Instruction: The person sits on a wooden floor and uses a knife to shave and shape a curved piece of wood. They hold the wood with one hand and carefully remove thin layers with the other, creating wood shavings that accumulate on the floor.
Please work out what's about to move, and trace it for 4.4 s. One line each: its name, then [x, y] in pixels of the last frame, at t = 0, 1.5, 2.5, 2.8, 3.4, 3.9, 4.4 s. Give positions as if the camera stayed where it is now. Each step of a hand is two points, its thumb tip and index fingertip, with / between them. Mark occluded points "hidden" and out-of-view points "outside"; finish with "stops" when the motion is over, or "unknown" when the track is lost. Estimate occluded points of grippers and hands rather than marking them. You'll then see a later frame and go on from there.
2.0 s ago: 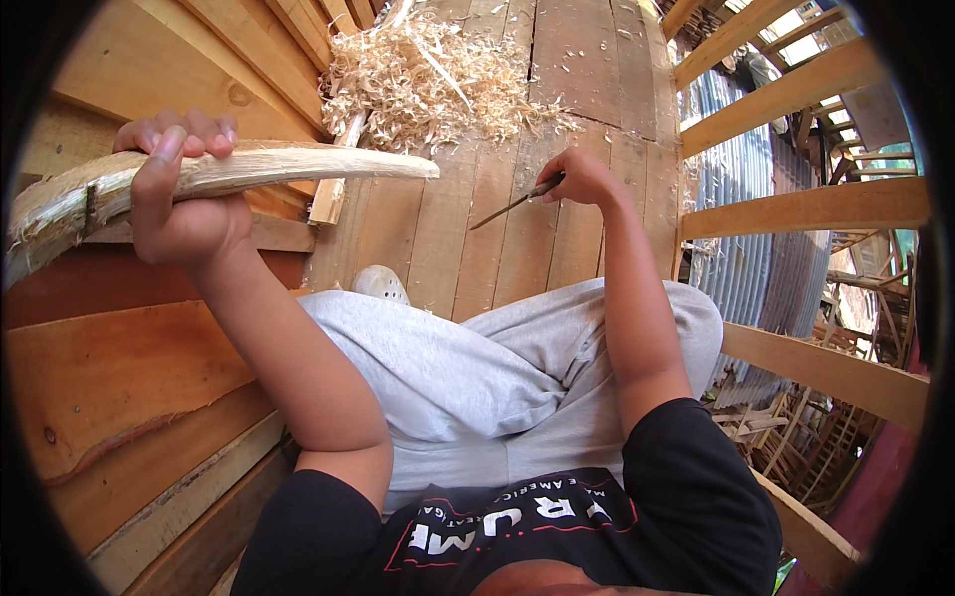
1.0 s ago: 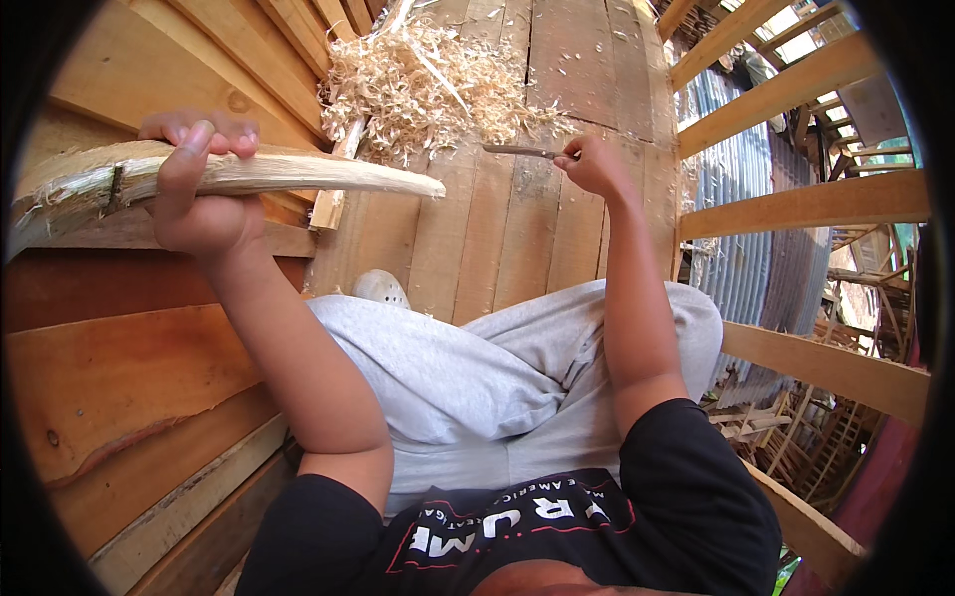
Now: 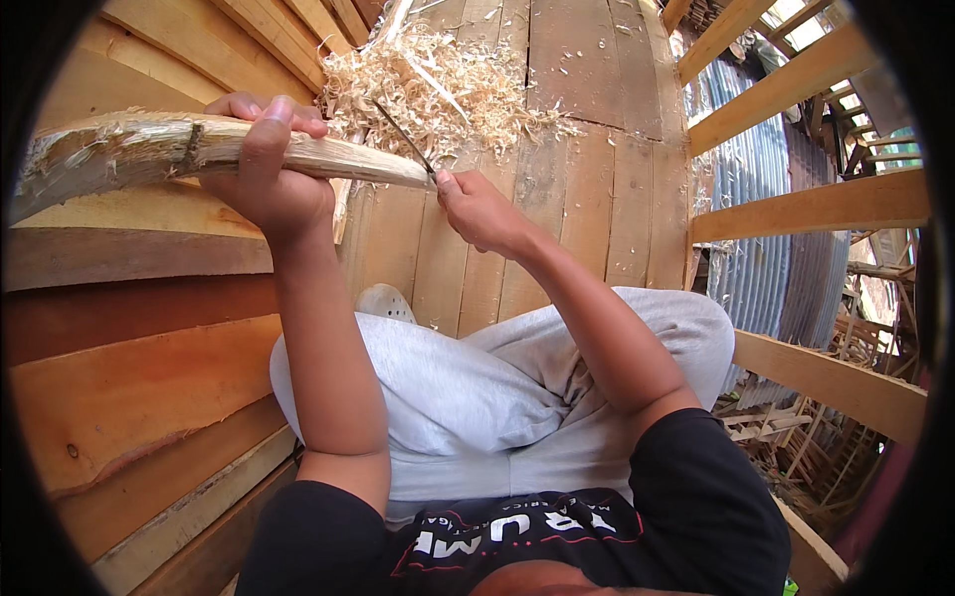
curved wooden stick: [193, 145] [207, 161] [209, 158] [213, 165] [196, 173] [187, 180] [189, 171]
dark-handled knife: [427, 167] [449, 184] [451, 186] [459, 184] [425, 178] [420, 178] [455, 181]
left hand: [277, 108]/[253, 108] [296, 138]/[265, 124] [298, 138]/[265, 124] [297, 138]/[263, 130] [274, 145]/[248, 137] [268, 152]/[244, 141] [274, 147]/[253, 136]
right hand: [438, 172]/[449, 211] [473, 187]/[473, 212] [474, 187]/[479, 212] [478, 190]/[481, 216] [436, 186]/[452, 217] [432, 189]/[455, 221] [460, 187]/[477, 215]

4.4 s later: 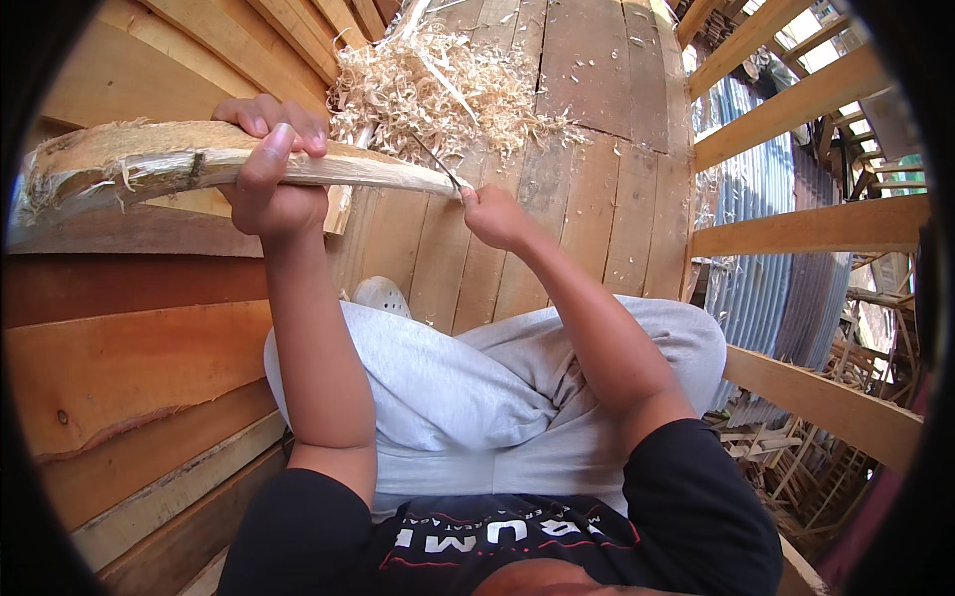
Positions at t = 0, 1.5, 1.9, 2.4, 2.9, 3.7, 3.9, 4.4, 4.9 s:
curved wooden stick: [195, 159] [190, 159] [196, 156] [190, 153] [192, 155] [186, 151] [183, 152] [192, 156] [222, 172]
dark-handled knife: [454, 182] [453, 185] [458, 185] [460, 185] [434, 182] [441, 178] [439, 176] [469, 163] [485, 167]
left hand: [278, 140]/[258, 129] [268, 139]/[249, 126] [272, 141]/[253, 126] [261, 132]/[242, 125] [270, 131]/[246, 122] [258, 125]/[245, 121] [252, 124]/[234, 124] [260, 130]/[238, 130] [302, 154]/[273, 150]
right hand: [459, 187]/[474, 216] [461, 186]/[482, 214] [468, 191]/[481, 223] [471, 189]/[487, 218] [442, 185]/[464, 212] [449, 184]/[466, 212] [452, 186]/[463, 215] [468, 164]/[481, 197] [494, 173]/[498, 181]

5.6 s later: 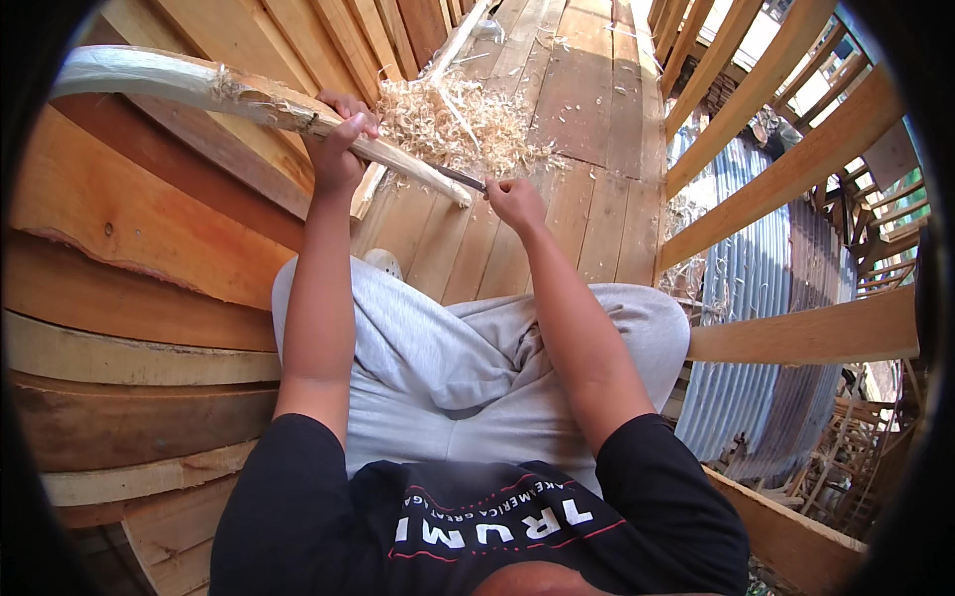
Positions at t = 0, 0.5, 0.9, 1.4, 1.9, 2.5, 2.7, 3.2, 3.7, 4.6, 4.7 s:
curved wooden stick: [309, 118] [305, 116] [304, 116] [303, 115] [305, 116] [336, 116] [343, 123] [351, 128] [349, 127] [306, 111] [303, 113]
dark-handled knife: [477, 185] [479, 184] [496, 199] [499, 199] [493, 167] [463, 117] [451, 105] [447, 108] [466, 107] [480, 159] [476, 166]
left hand: [360, 120]/[341, 115] [355, 120]/[339, 114] [356, 119]/[337, 115] [354, 118]/[338, 114] [356, 118]/[339, 112] [404, 134]/[399, 111] [408, 152]/[421, 117] [413, 155]/[432, 109] [409, 146]/[432, 102] [361, 107]/[348, 108] [356, 110]/[343, 110]
right hand: [486, 183]/[493, 199] [489, 188]/[494, 193] [512, 203]/[517, 204] [514, 202]/[509, 215] [496, 168]/[488, 173] [474, 122]/[461, 121] [462, 117]/[453, 115] [455, 124]/[453, 115] [468, 120]/[469, 108] [480, 168]/[486, 170] [479, 177]/[480, 184]

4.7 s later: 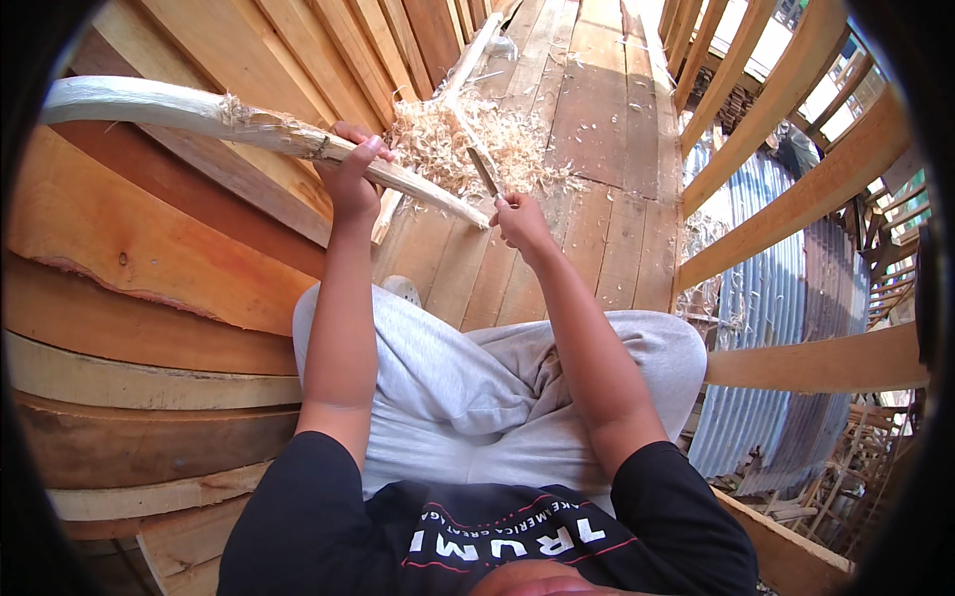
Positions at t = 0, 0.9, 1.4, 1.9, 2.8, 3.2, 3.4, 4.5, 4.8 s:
curved wooden stick: [319, 145] [326, 132] [342, 135] [328, 137] [323, 137] [317, 134] [327, 136] [313, 114] [315, 127]
dark-handled knife: [494, 192] [468, 199] [483, 224] [500, 178] [524, 179] [474, 216] [464, 207] [465, 206] [449, 205]
left hand: [372, 141]/[360, 141] [378, 134]/[365, 133] [394, 139]/[379, 136] [381, 141]/[367, 139] [371, 139]/[360, 136] [367, 135]/[353, 131] [376, 137]/[360, 131] [349, 104]/[336, 98] [355, 116]/[338, 113]
right hand: [497, 203]/[497, 209] [471, 210]/[474, 231] [478, 210]/[485, 231] [500, 185]/[510, 209] [510, 187]/[518, 182] [483, 210]/[477, 246] [479, 209]/[475, 240] [472, 208]/[470, 236] [467, 201]/[466, 235]

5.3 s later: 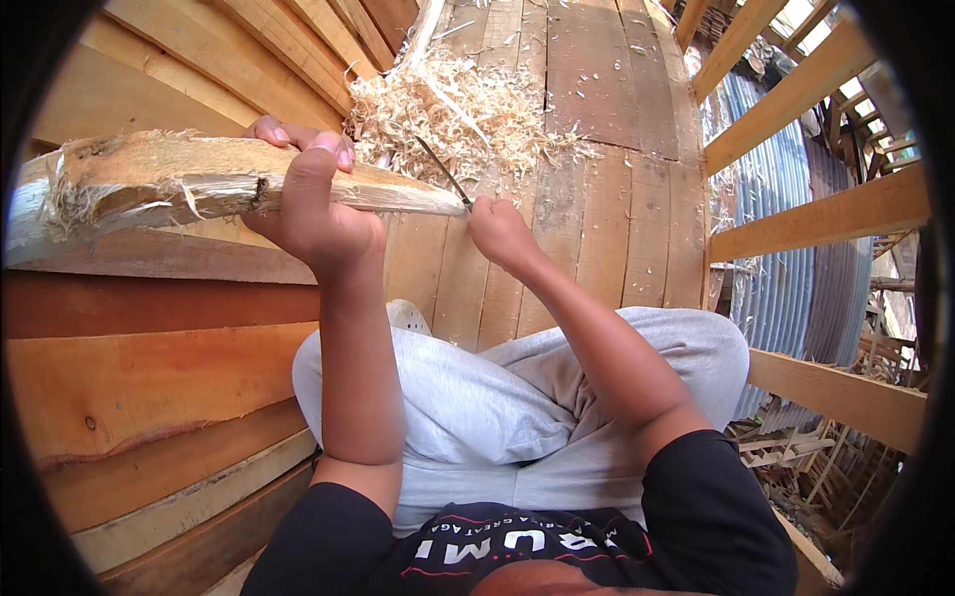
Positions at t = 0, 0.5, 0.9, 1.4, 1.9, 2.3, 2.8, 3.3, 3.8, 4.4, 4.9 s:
curved wooden stick: [257, 179] [254, 171] [202, 184] [219, 183] [213, 192] [222, 188] [229, 186] [221, 188] [219, 186] [304, 149] [209, 219]
dark-handled knife: [464, 198] [482, 211] [434, 208] [447, 208] [409, 207] [413, 203] [437, 201] [454, 202] [477, 204] [446, 256] [466, 185]
left hand: [322, 144]/[278, 133] [319, 140]/[281, 129] [261, 147]/[239, 151] [278, 146]/[250, 150] [272, 152]/[243, 155] [285, 148]/[250, 149] [286, 148]/[255, 148] [275, 152]/[249, 151] [275, 152]/[246, 151] [356, 139]/[291, 99] [255, 186]/[229, 181]
right hand: [483, 198]/[479, 230] [493, 207]/[494, 237] [459, 202]/[461, 239] [462, 193]/[468, 237] [450, 203]/[455, 245] [444, 199]/[451, 243] [451, 207]/[462, 231] [461, 213]/[473, 236] [485, 204]/[492, 229] [448, 254]/[470, 274] [476, 194]/[482, 219]

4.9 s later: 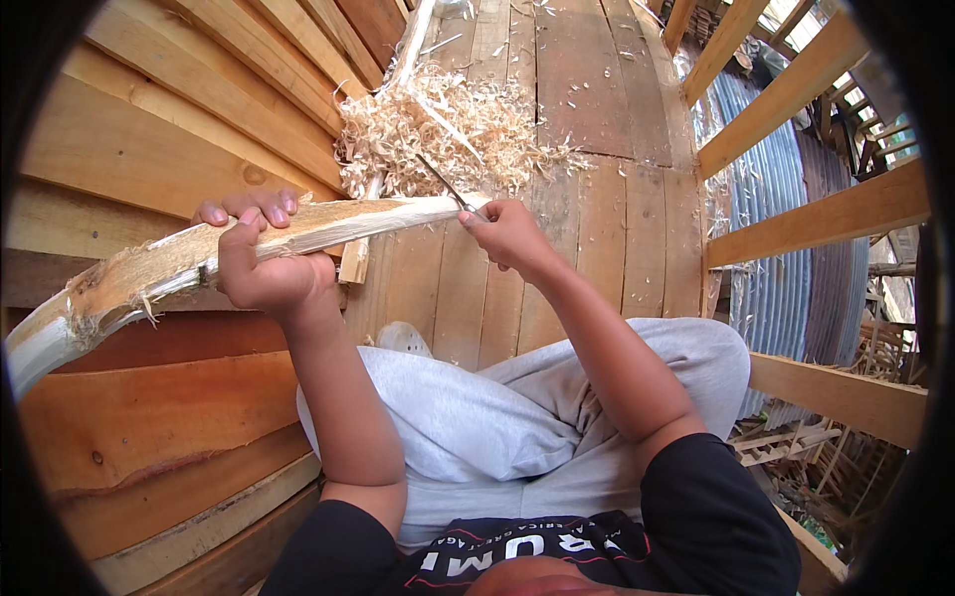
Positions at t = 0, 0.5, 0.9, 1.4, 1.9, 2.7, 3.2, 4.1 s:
curved wooden stick: [203, 256] [212, 227] [219, 227] [222, 243] [241, 246] [227, 248] [206, 248] [246, 243]
dark-handled knife: [461, 204] [452, 213] [460, 203] [457, 217] [438, 221] [445, 224] [413, 225] [424, 216]
left hand: [247, 222]/[221, 217] [256, 183]/[243, 180] [265, 205]/[245, 189] [254, 208]/[236, 207] [263, 202]/[259, 208] [254, 209]/[241, 206] [231, 210]/[225, 213] [297, 201]/[259, 207]
right hand: [471, 213]/[478, 238] [456, 217]/[463, 251] [465, 211]/[469, 240] [469, 209]/[465, 243] [469, 217]/[469, 244] [468, 213]/[475, 246] [438, 227]/[454, 255] [445, 225]/[461, 252]

